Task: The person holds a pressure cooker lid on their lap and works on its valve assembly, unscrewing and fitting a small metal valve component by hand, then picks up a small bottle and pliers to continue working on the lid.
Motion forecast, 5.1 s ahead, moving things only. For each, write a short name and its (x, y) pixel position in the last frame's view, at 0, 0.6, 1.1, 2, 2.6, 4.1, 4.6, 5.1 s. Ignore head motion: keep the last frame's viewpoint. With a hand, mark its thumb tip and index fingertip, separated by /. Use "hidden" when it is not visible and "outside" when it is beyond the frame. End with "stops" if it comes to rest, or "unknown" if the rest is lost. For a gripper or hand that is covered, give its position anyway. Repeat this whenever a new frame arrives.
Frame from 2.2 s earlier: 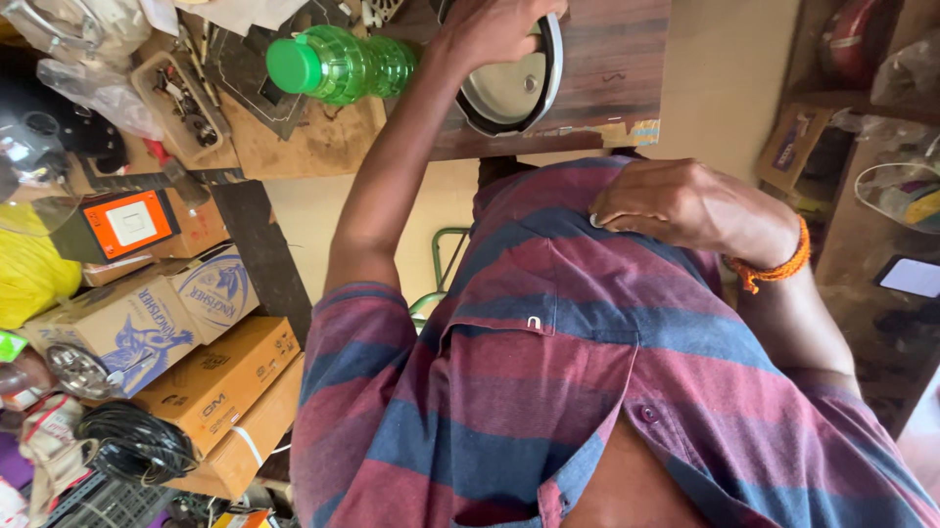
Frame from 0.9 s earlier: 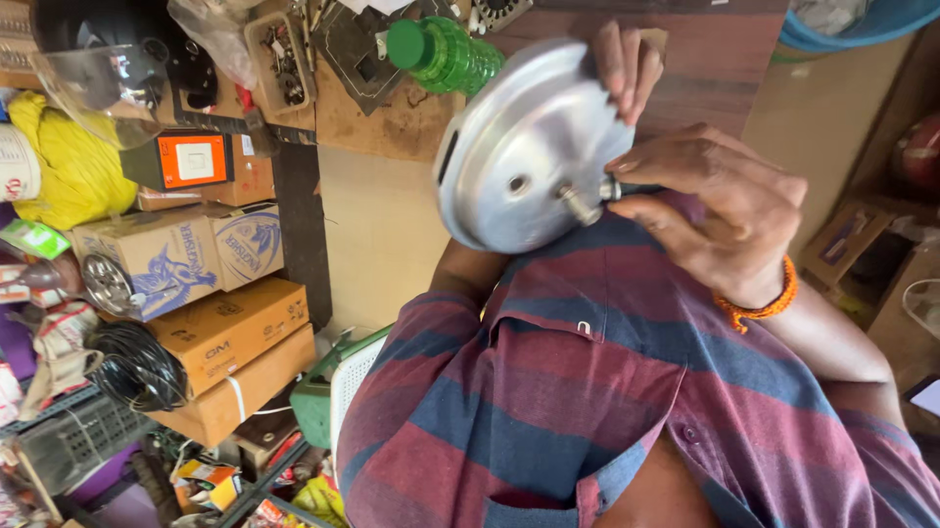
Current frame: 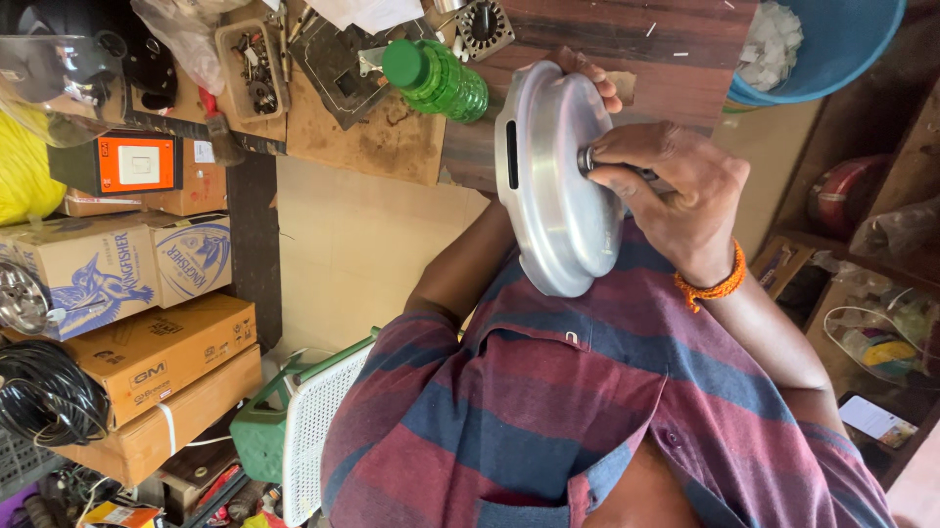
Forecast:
aluminium pressure cooker lid: (558, 179) (582, 161) (655, 127) (553, 156) (504, 172) (501, 155) (544, 81) (564, 96)
small metal safety valve: (586, 160) hidden hidden (570, 105) (525, 117) (516, 103) (560, 27) (588, 42)
small metal nut: hidden hidden outside hidden hidden hidden hidden (591, 36)
left hand: (566, 61)/(592, 64) (535, 74)/(563, 68) (606, 134)/(607, 49) (497, 121)/(537, 20) (419, 132)/(427, 127) (423, 115)/(465, 85) (478, 29)/outside (538, 27)/outside
right hand: (593, 170)/(603, 152) (650, 191)/(627, 110) (731, 156)/(777, 10) (689, 80)/(608, 65) outside unknown

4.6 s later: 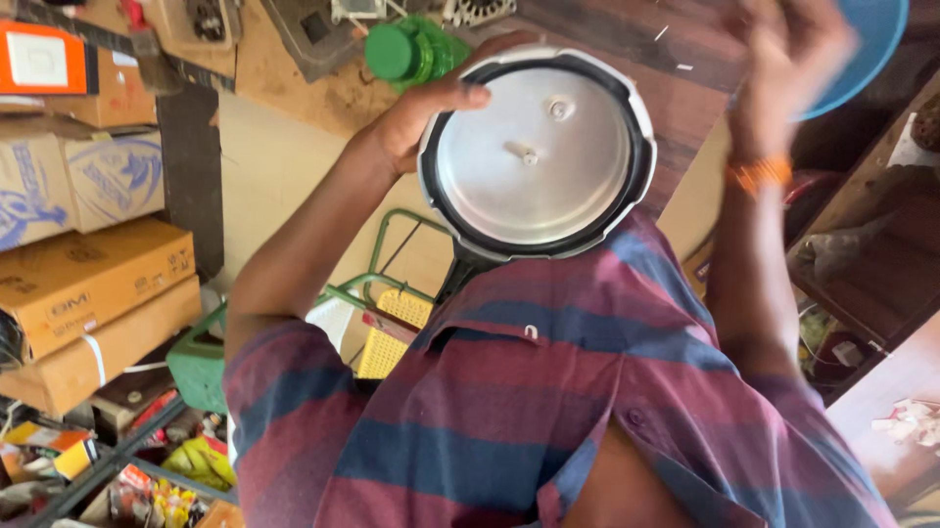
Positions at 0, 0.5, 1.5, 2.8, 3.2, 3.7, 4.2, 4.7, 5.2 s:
aluminium pressure cooker lid: (535, 154) (551, 167) (490, 253) (473, 295) (455, 281) (430, 269) (422, 270) (414, 272) (389, 278)
small metal safety valve: (558, 107) (581, 125) (524, 242) (502, 294) (476, 280) (450, 260) (447, 260) (445, 256) (423, 257)
small metal nut: hidden (585, 126) (524, 257) (491, 310) (459, 296) (435, 271) (432, 270) (437, 263) (421, 260)
left hand: (481, 103)/(537, 38) (538, 109)/(584, 59) (472, 188)/(502, 199) (467, 244)/(511, 234) (447, 240)/(503, 203) (405, 227)/(463, 180) (393, 226)/(458, 182) (388, 229)/(453, 185) (363, 246)/(430, 217)

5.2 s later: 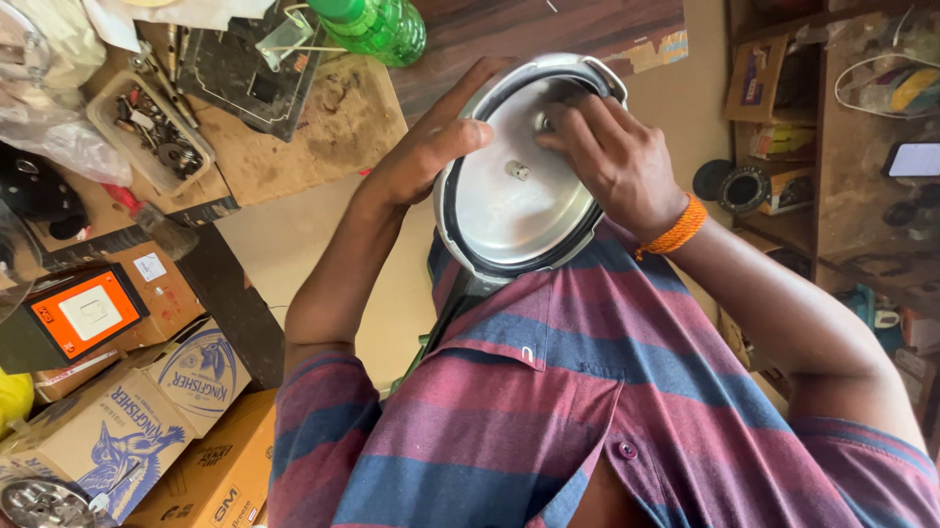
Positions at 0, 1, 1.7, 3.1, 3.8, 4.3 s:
aluminium pressure cooker lid: (526, 167) (501, 154) (524, 161) (534, 152) (532, 133) (516, 144)
small metal safety valve: (543, 123) (513, 110) (539, 122) hidden hidden hidden
left hand: (483, 135)/(523, 77) (452, 115)/(490, 52) (477, 124)/(518, 60) (498, 138)/(529, 63) (510, 106)/(544, 33) (491, 98)/(519, 44)
right hand: (551, 147)/(555, 122) (543, 110)/(547, 97) (554, 130)/(569, 105) (571, 121)/(592, 117) (560, 112)/(595, 96) (533, 113)/(555, 105)

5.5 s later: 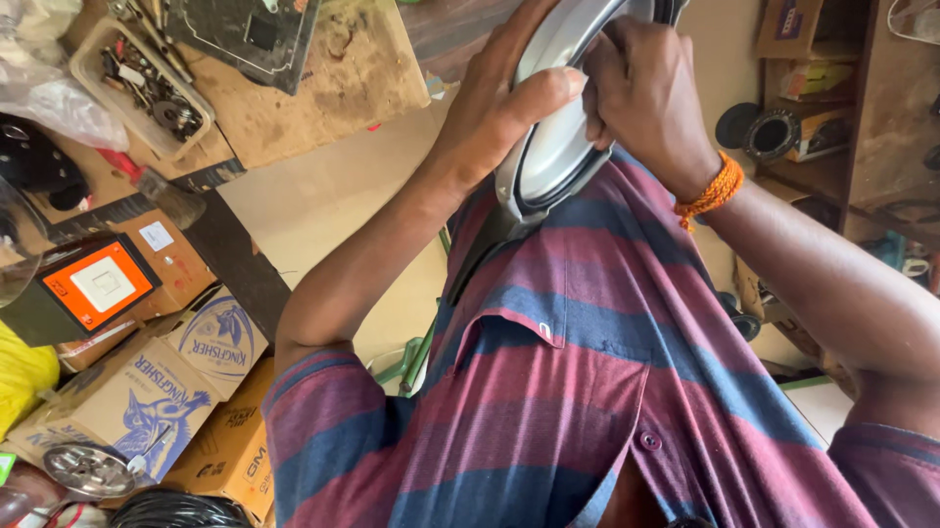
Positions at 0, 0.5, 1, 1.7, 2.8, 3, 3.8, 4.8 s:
aluminium pressure cooker lid: (570, 106) (552, 91) outside outside outside outside (649, 132) (870, 132)
small metal safety valve: hidden hidden hidden outside hidden hidden hidden (885, 101)
small metal nut: hidden hidden hidden outside hidden hidden hidden (885, 99)
yellow woven chair with red armrests: hidden (582, 338) (582, 338) (582, 338) (710, 297) (750, 212) stops
left hand: (567, 87)/outside (521, 68)/outside outside outside outside outside (622, 66)/(630, 36) (815, 122)/(811, 67)
right hand: (591, 49)/(599, 82) (729, 147)/(717, 101) (713, 228)/(735, 204) (635, 284)/(612, 267) (652, 297)/(648, 292) (745, 334)/(732, 334) (853, 172)/(815, 208) (831, 188)/(821, 176)

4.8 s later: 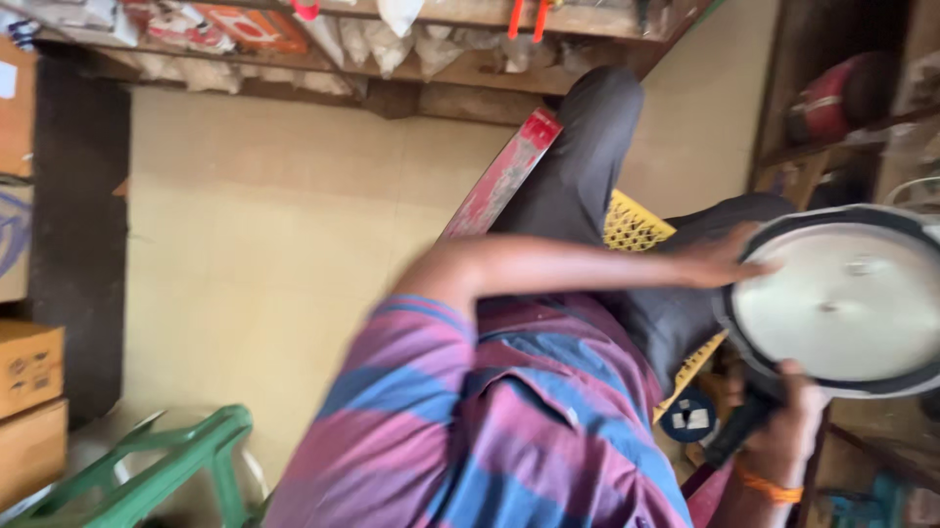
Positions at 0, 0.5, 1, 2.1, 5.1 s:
aluminium pressure cooker lid: (840, 302) (600, 254) (593, 256) (583, 251) hidden
small metal safety valve: (859, 267) (601, 221) (592, 221) (574, 217) hidden
yellow-handled screwdriver: hidden hidden (557, 30) (631, 309) hidden
right hand: (786, 359)/(772, 355) (596, 345)/(625, 297) (655, 331)/(647, 313) (597, 301)/(606, 271) unknown

